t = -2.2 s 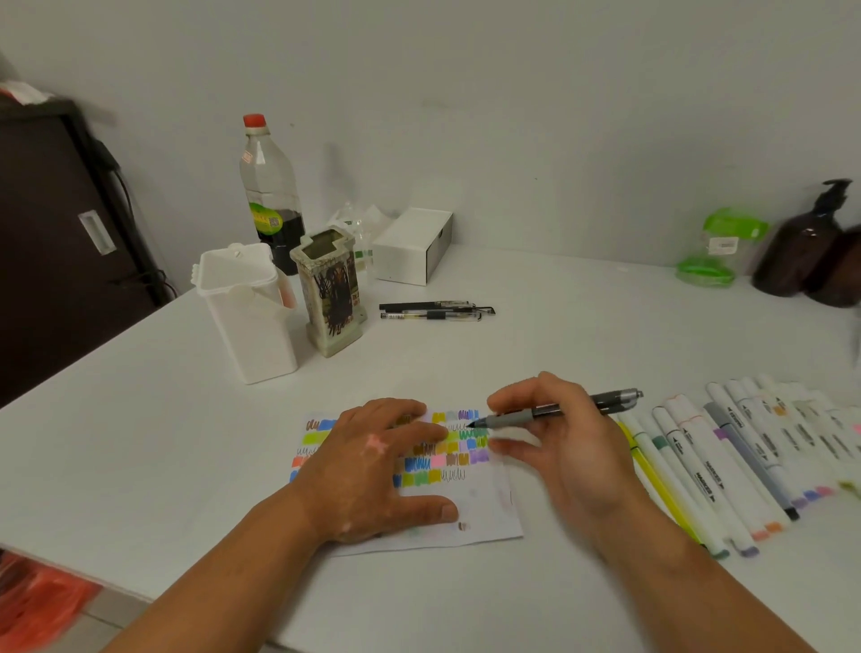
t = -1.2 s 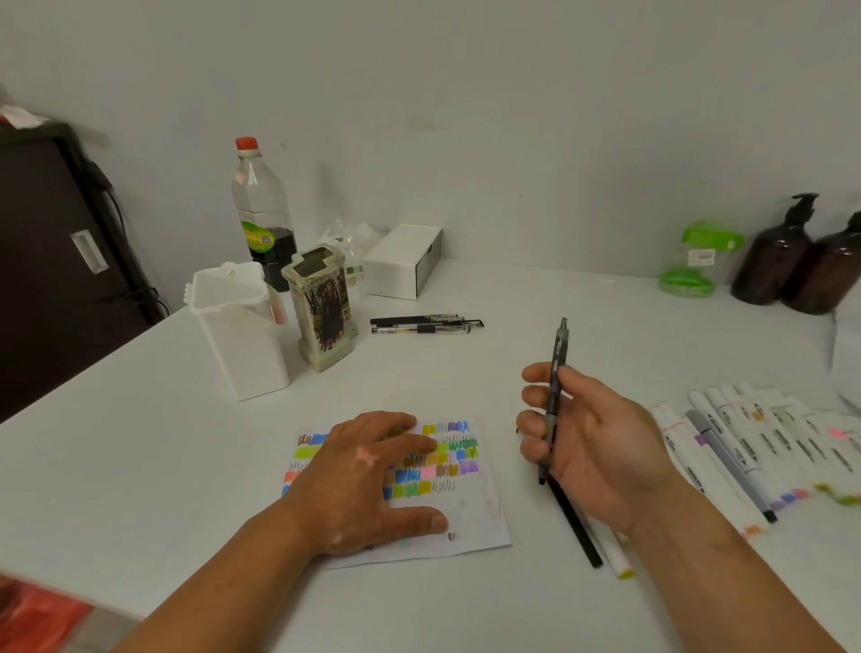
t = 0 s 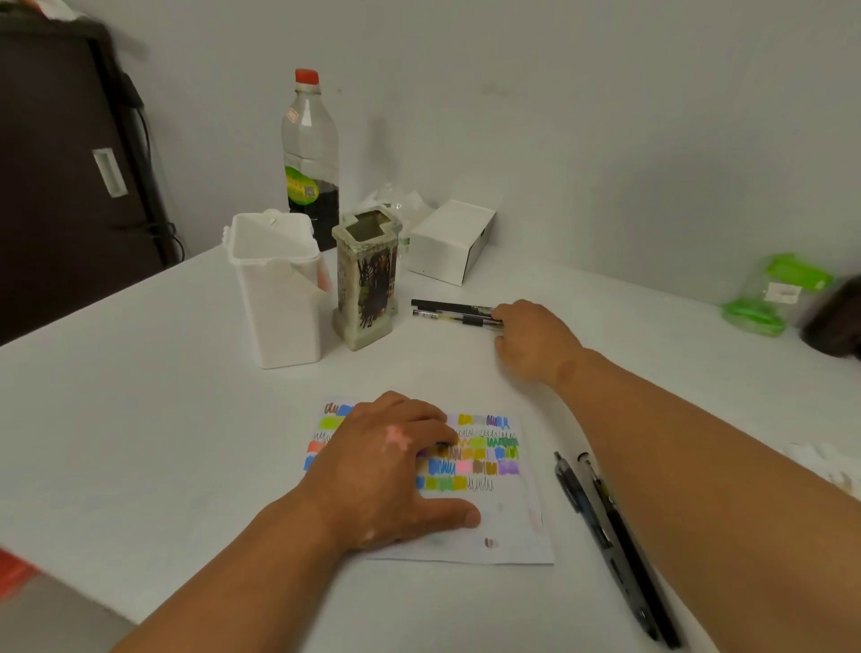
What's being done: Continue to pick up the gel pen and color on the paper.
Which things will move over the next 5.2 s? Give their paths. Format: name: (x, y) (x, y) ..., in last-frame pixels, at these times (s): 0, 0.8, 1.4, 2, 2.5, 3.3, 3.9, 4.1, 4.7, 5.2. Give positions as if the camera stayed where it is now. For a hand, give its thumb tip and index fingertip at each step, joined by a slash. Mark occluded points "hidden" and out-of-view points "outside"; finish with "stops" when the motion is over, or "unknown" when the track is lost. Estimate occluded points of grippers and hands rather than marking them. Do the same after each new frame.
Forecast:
clear gel pen with yellowish refill: (460, 319) (597, 405) (602, 444) (609, 491) (685, 557) (659, 595) (641, 608) (645, 608) (717, 621) (569, 536)
left hand: (484, 511)/(462, 431) (501, 532)/(476, 451) (526, 451)/(551, 453) (559, 499)/(564, 494) (615, 576)/(609, 547) outside/(482, 551) outside/(478, 551) outside/(477, 552) (400, 533)/(421, 524) (420, 568)/(425, 544)
right hand: (506, 332)/(500, 325) (559, 447)/(564, 432) (565, 448)/(565, 448) (574, 480)/(565, 467) (615, 536)/(611, 524) (547, 592)/(563, 612) (544, 609)/(551, 628) (548, 605)/(561, 631) (588, 574)/(612, 605) (506, 532)/(508, 553)

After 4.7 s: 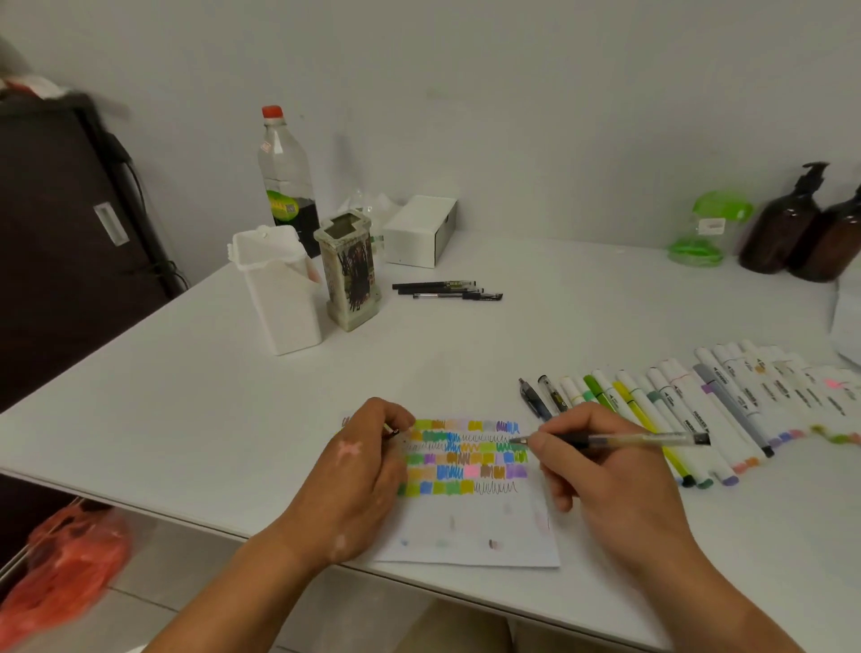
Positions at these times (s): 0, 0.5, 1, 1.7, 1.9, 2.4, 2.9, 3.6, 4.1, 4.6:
clear gel pen with yellowish refill: (609, 440) (511, 411) (475, 414) (463, 426) (457, 446) (534, 417) (553, 446) stops
clear gel pen with black grip: (457, 296) (457, 296) (457, 296) (457, 296) (457, 296) (457, 296) (457, 296) (459, 302) (528, 306) (550, 379)
left hand: (398, 442)/(411, 431) (415, 461)/(414, 439) (415, 462)/(417, 443) (421, 461)/(424, 443) (420, 461)/(423, 444) (453, 480)/(437, 449) (425, 441)/(417, 396) (424, 437)/(417, 393) (429, 440)/(420, 395) (489, 429)/(498, 406)
right hand: (530, 437)/(541, 446) (468, 418)/(469, 428) (434, 430)/(436, 435) (427, 443)/(422, 438) (481, 400)/(444, 436) (553, 422)/(552, 426) (526, 358)/(528, 367) (490, 307)/(500, 310) (520, 346)/(520, 343) (501, 415)/(491, 411)

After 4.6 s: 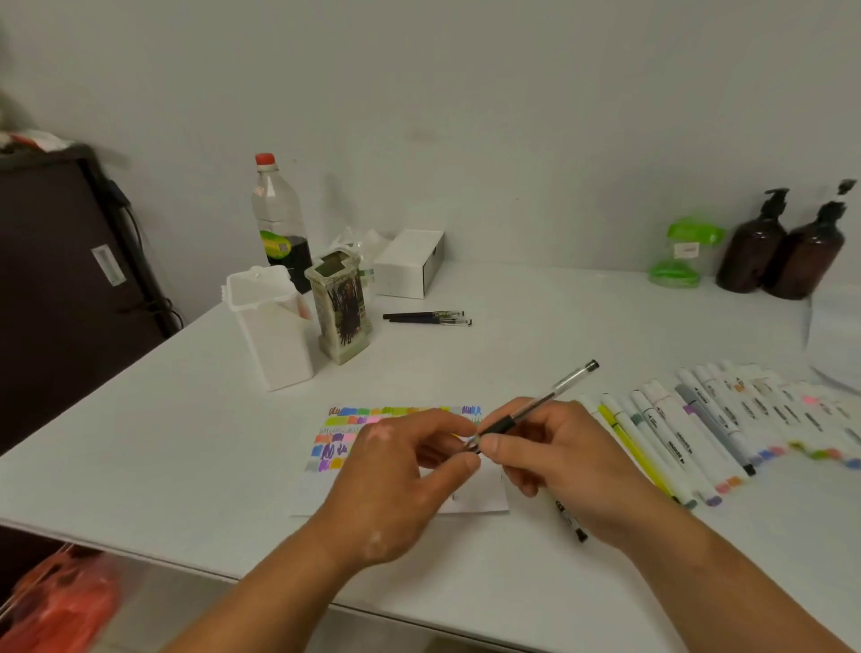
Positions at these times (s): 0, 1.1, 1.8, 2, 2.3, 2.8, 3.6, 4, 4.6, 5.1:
clear gel pen with black grip: (529, 408) (577, 422) (519, 431) (518, 435) (520, 434) (535, 428) (504, 422) (473, 441) (461, 450) (514, 474)
left hand: (474, 458)/(481, 436) (470, 468)/(458, 421) (468, 491)/(455, 440) (468, 491)/(455, 440) (469, 492)/(455, 441) (468, 489)/(451, 427) (420, 460)/(424, 421) (424, 467)/(427, 427) (423, 464)/(423, 448) (444, 475)/(430, 445)
right hand: (483, 444)/(474, 440) (561, 418)/(535, 421) (488, 447)/(488, 451) (486, 450)/(488, 455) (492, 450)/(493, 457) (507, 438)/(505, 444) (487, 431)/(484, 435) (457, 454)/(457, 449) (460, 434)/(459, 448) (521, 478)/(514, 458)

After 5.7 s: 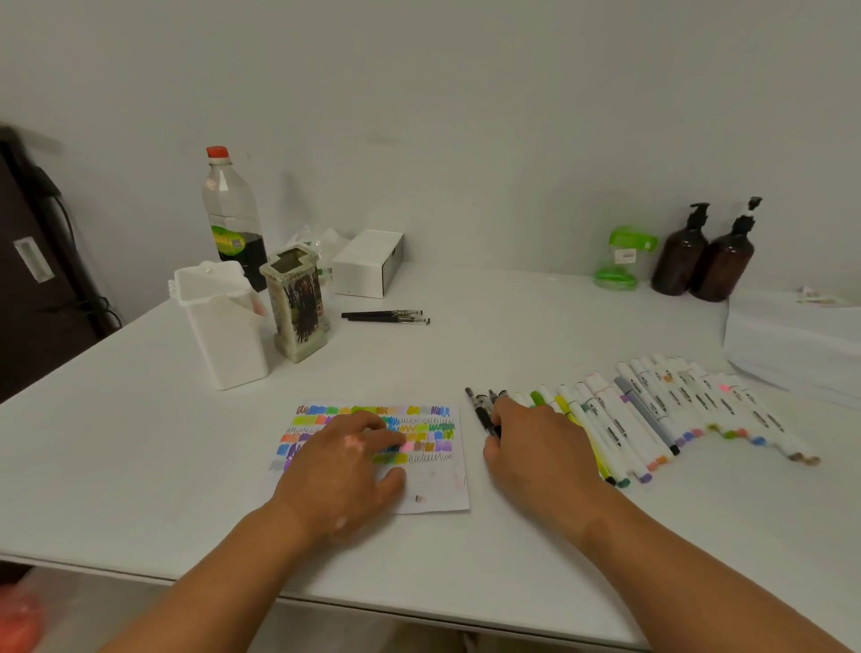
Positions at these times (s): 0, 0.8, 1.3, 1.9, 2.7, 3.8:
clear gel pen with black grip: (484, 419) (468, 400) stops
black gel pen with clear cap: (389, 319) (389, 319) (392, 322) (477, 319) (447, 340) (356, 390)
left hand: (406, 459)/(409, 425) (395, 421)/(395, 394) (395, 421)/(394, 393) (418, 427)/(419, 394) (436, 355)/(440, 367) (340, 421)/(359, 386)
right hand: (496, 426)/(501, 424) (450, 335)/(448, 331) (415, 335)/(415, 326) (462, 342)/(455, 340) (432, 351)/(438, 354) (334, 417)/(328, 416)

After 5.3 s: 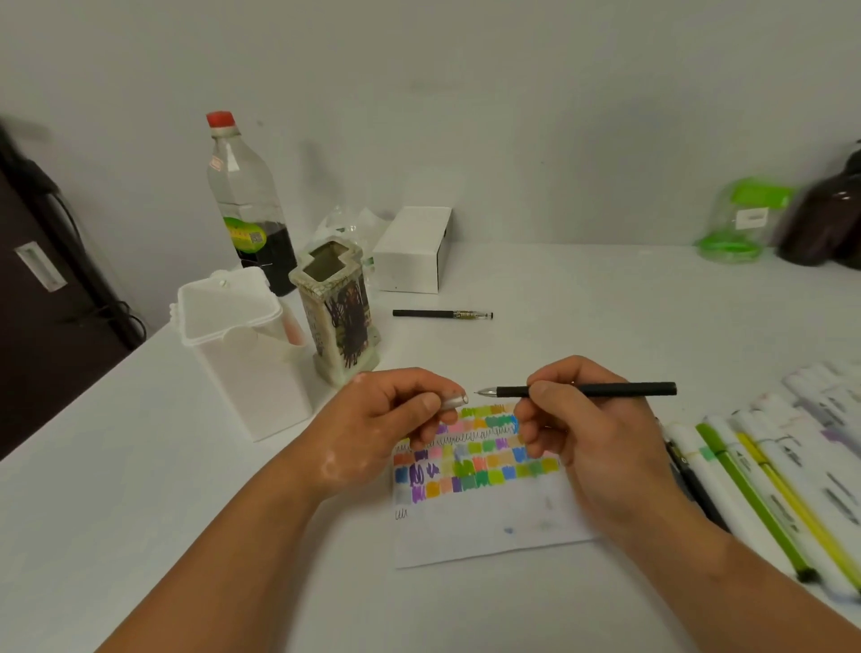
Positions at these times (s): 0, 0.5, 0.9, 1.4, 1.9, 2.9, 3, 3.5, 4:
black gel pen with clear cap: (579, 390) (528, 407) (507, 431) (699, 476) (696, 502) hidden hidden hidden hidden
black gel pen with clear cap: (443, 314) (443, 314) (443, 314) (443, 314) (443, 314) (498, 325) (506, 338) (500, 395) (498, 403)
left hand: (437, 398)/(464, 397) (457, 406)/(479, 401) (448, 404)/(471, 395) (455, 444)/(458, 415) (439, 426)/(438, 405) (428, 411)/(430, 399) (432, 404)/(435, 398) (448, 409)/(451, 410) (469, 408)/(486, 408)
right hand: (530, 389)/(524, 391) (485, 408)/(480, 404) (534, 379)/(493, 413) (695, 472)/(681, 453) (579, 366)/(576, 367) (494, 343)/(491, 341) (488, 363)/(486, 354) (502, 393)/(493, 386) (470, 405)/(472, 400)

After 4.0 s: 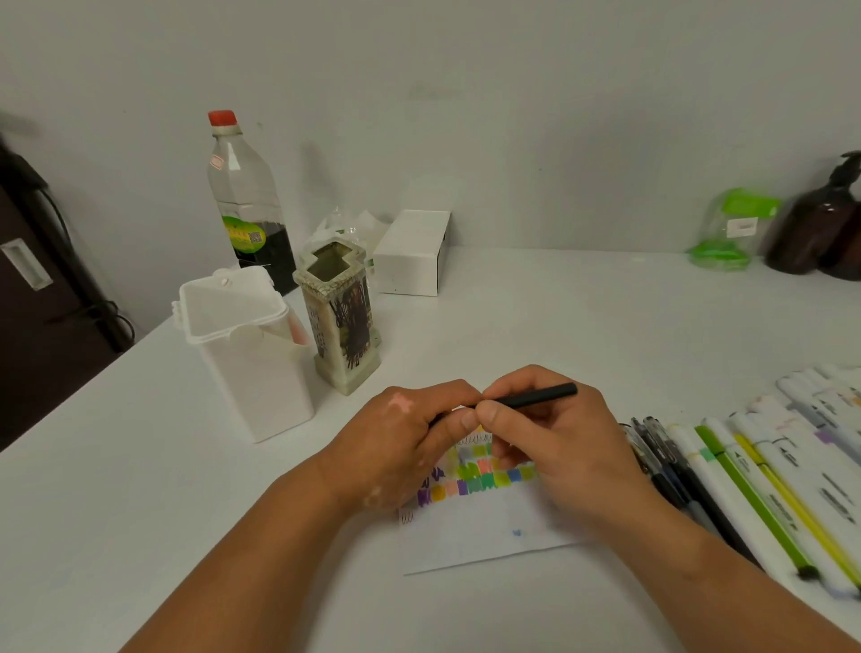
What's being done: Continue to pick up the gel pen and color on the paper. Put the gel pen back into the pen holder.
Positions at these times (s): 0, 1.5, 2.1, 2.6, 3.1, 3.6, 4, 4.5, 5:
black gel pen with clear cap: (509, 403) (489, 473) (496, 470) (588, 395) (571, 390) (529, 396) (528, 385) (694, 405) (684, 480)
left hand: (477, 408)/(493, 408) (433, 490)/(437, 430) (432, 492)/(438, 432) (425, 396)/(432, 391) (458, 418)/(465, 400) (477, 424)/(474, 402) (477, 423)/(471, 405) (510, 477)/(502, 434) (495, 522)/(490, 474)
right hand: (479, 405)/(482, 400) (430, 496)/(431, 500) (442, 493)/(456, 508) (521, 394)/(523, 400) (519, 398)/(515, 395) (502, 393)/(504, 378) (519, 377)/(516, 378) (642, 361)/(652, 374) (623, 448)/(650, 427)

